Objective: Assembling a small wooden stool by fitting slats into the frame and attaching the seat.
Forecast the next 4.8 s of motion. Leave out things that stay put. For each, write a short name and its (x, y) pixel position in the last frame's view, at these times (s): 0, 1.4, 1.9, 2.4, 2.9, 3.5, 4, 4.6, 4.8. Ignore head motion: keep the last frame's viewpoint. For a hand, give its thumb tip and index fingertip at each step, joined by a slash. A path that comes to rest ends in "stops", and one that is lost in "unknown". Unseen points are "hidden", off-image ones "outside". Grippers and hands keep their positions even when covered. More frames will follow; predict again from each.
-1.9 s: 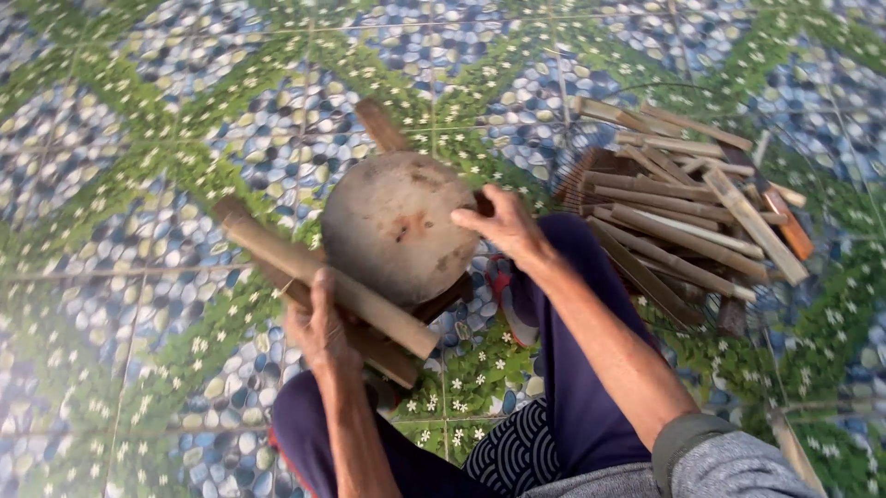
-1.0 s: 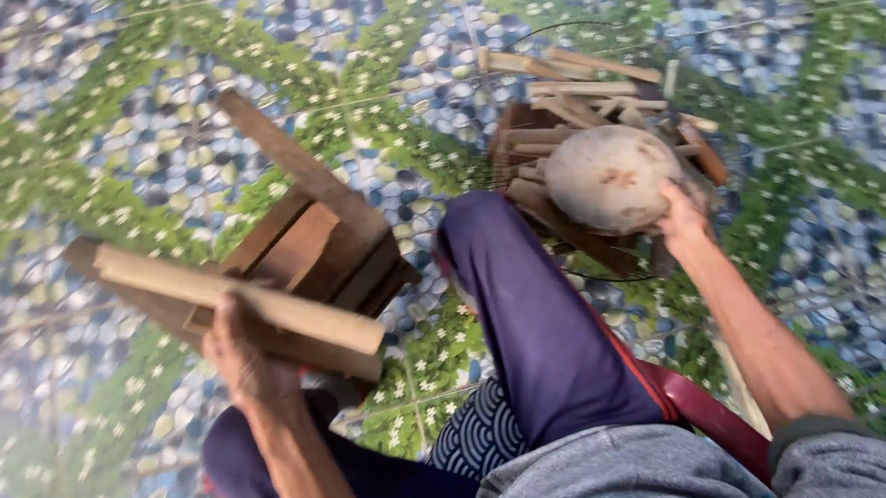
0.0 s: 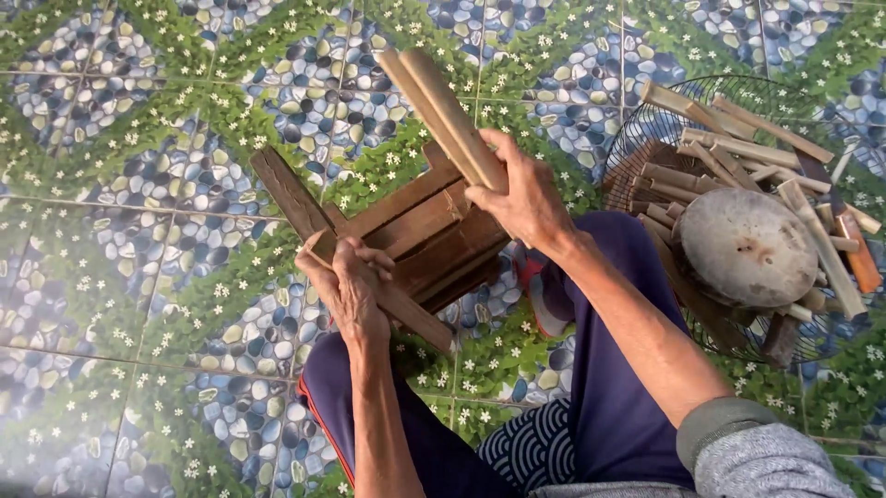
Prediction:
long bamboo slat: (429, 119) (277, 204) (276, 214) (286, 220) (293, 213) (294, 224) stops
shorter bamboo slat: (383, 293) (327, 333) (346, 294) (450, 247) (440, 259) stops
left hand: (334, 239)/(331, 234) (248, 286)/(259, 265) (278, 281)/(275, 255) (326, 242)/(279, 222) (339, 232)/(266, 205) (342, 248)/(273, 220) (343, 249)/(276, 220) (341, 250)/(275, 221) (336, 244)/(279, 224)
right hand: (468, 190)/(481, 135) (282, 248)/(268, 179) (367, 327)/(347, 282) (439, 283)/(426, 240) (433, 278)/(415, 254) (424, 271)/(409, 255) (428, 272)/(414, 255) (473, 172)/(479, 148) (463, 205)/(460, 182)

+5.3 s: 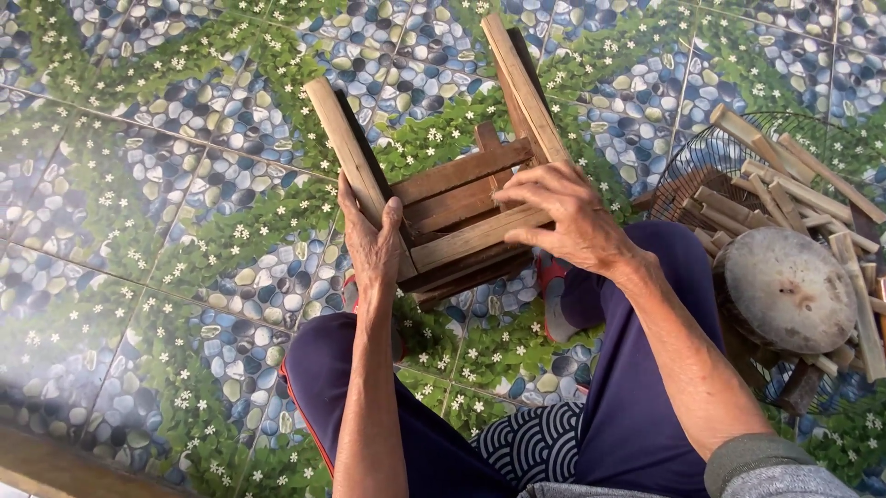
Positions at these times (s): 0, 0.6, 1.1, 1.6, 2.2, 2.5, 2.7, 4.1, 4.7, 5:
long bamboo slat: (360, 177) (363, 179) (361, 182) (354, 179) (285, 181) (270, 148) (300, 111) (621, 218) (649, 197) (645, 226)
shorter bamboo slat: (485, 234) (494, 231) (494, 231) (494, 231) (494, 231) (494, 231) (494, 231) (494, 231) (511, 226) (505, 228)
left hand: (396, 198)/(340, 169) (396, 195)/(341, 165) (311, 199)/(347, 178) (356, 192)/(350, 190) (309, 204)/(319, 206) (302, 212)/(316, 200) (306, 205)/(321, 187) (398, 185)/(387, 181) (490, 244)/(475, 223) (491, 250)/(482, 218)
right hand: (507, 235)/(502, 199) (540, 184)/(543, 165) (436, 195)/(425, 190) (378, 209)/(374, 187) (356, 251)/(343, 219) (359, 249)/(364, 227) (379, 242)/(376, 222) (634, 191)/(633, 192) (682, 158)/(678, 158) (687, 166)/(671, 163)

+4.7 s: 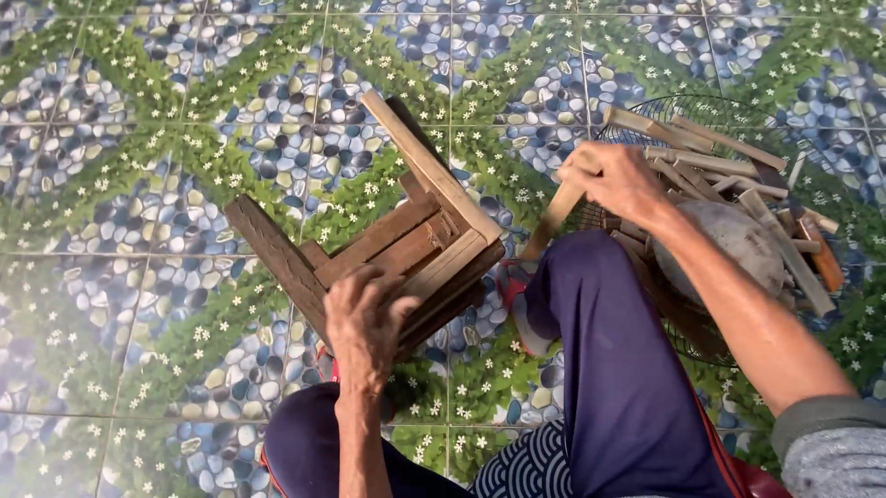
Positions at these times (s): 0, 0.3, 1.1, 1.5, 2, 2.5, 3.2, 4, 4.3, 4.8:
long bamboo slat: (556, 213) (545, 251) (479, 320) (488, 309) (490, 313) (462, 303) (505, 315) (513, 324) (527, 311) (613, 123)
shorter bamboo slat: (431, 279) (425, 283) (458, 298) (470, 290) (477, 297) (447, 295) (493, 298) (504, 305) (495, 311) (404, 268)
left hand: (418, 300)/(399, 284) (420, 306)/(403, 278) (448, 324)/(473, 298) (470, 333)/(486, 289) (494, 340)/(502, 309) (468, 320)/(476, 303) (510, 336)/(511, 320) (512, 344)/(520, 334) (500, 339)/(513, 328) (419, 286)/(428, 280)
right hand: (575, 171)/(573, 171) (566, 189)/(553, 188) (505, 250)/(476, 212) (508, 237)/(489, 218) (508, 247)/(488, 225) (820, 157)/(882, 150) (557, 259)/(542, 235) (562, 244)/(552, 242) (590, 238)/(574, 237) (679, 69)/(668, 68)

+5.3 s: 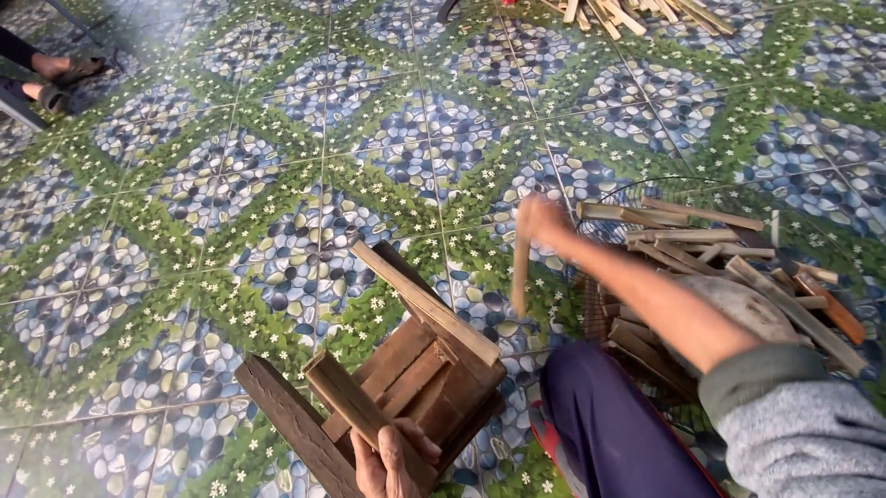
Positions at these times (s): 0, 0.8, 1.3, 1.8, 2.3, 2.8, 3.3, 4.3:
long bamboo slat: (425, 303) (425, 303) (425, 303) (415, 302) (412, 299) (405, 294) stops
shorter bamboo slat: (367, 418) (305, 466) (310, 471) (404, 435) (402, 448) stops
left hand: (384, 424)/(381, 399) (329, 465)/(325, 433) (316, 464)/(319, 443) (417, 440)/(393, 413) (425, 444)/(401, 417) (424, 448)/(399, 422) stops
right hand: (532, 218)/(527, 227) (494, 292)/(485, 280) (501, 294)/(489, 284) (459, 334)/(458, 316) (451, 345)/(440, 323) (443, 337)/(434, 315) (438, 336)/(431, 312) (437, 333)/(434, 315)

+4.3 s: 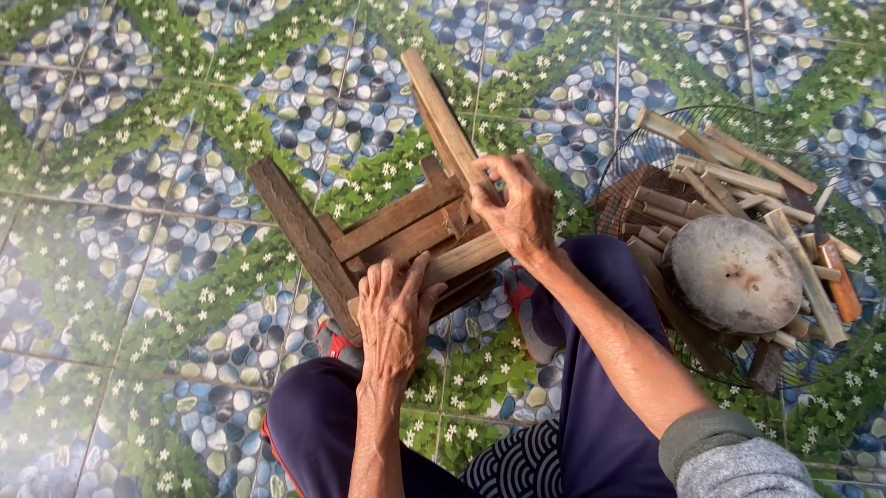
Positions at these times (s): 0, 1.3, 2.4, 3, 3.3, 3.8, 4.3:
shorter bamboo slat: (429, 274) (440, 271) (412, 283) (412, 283) (412, 283) (412, 283) (430, 276)
left hand: (445, 285)/(426, 260) (446, 281)/(426, 248) (521, 325)/(580, 279) (380, 259)/(429, 243) unknown

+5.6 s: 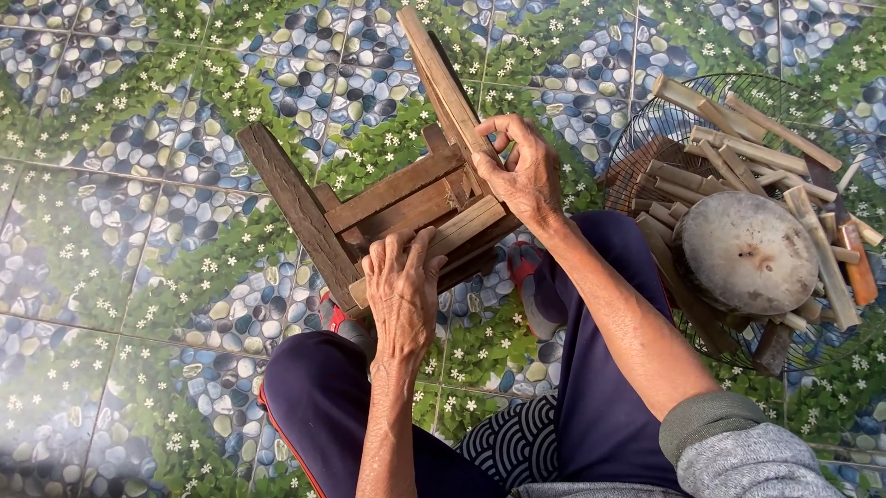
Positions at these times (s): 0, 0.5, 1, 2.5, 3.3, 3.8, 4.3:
right hand: (481, 155)/(482, 133) (480, 155)/(483, 130) (489, 140)/(485, 129) stops

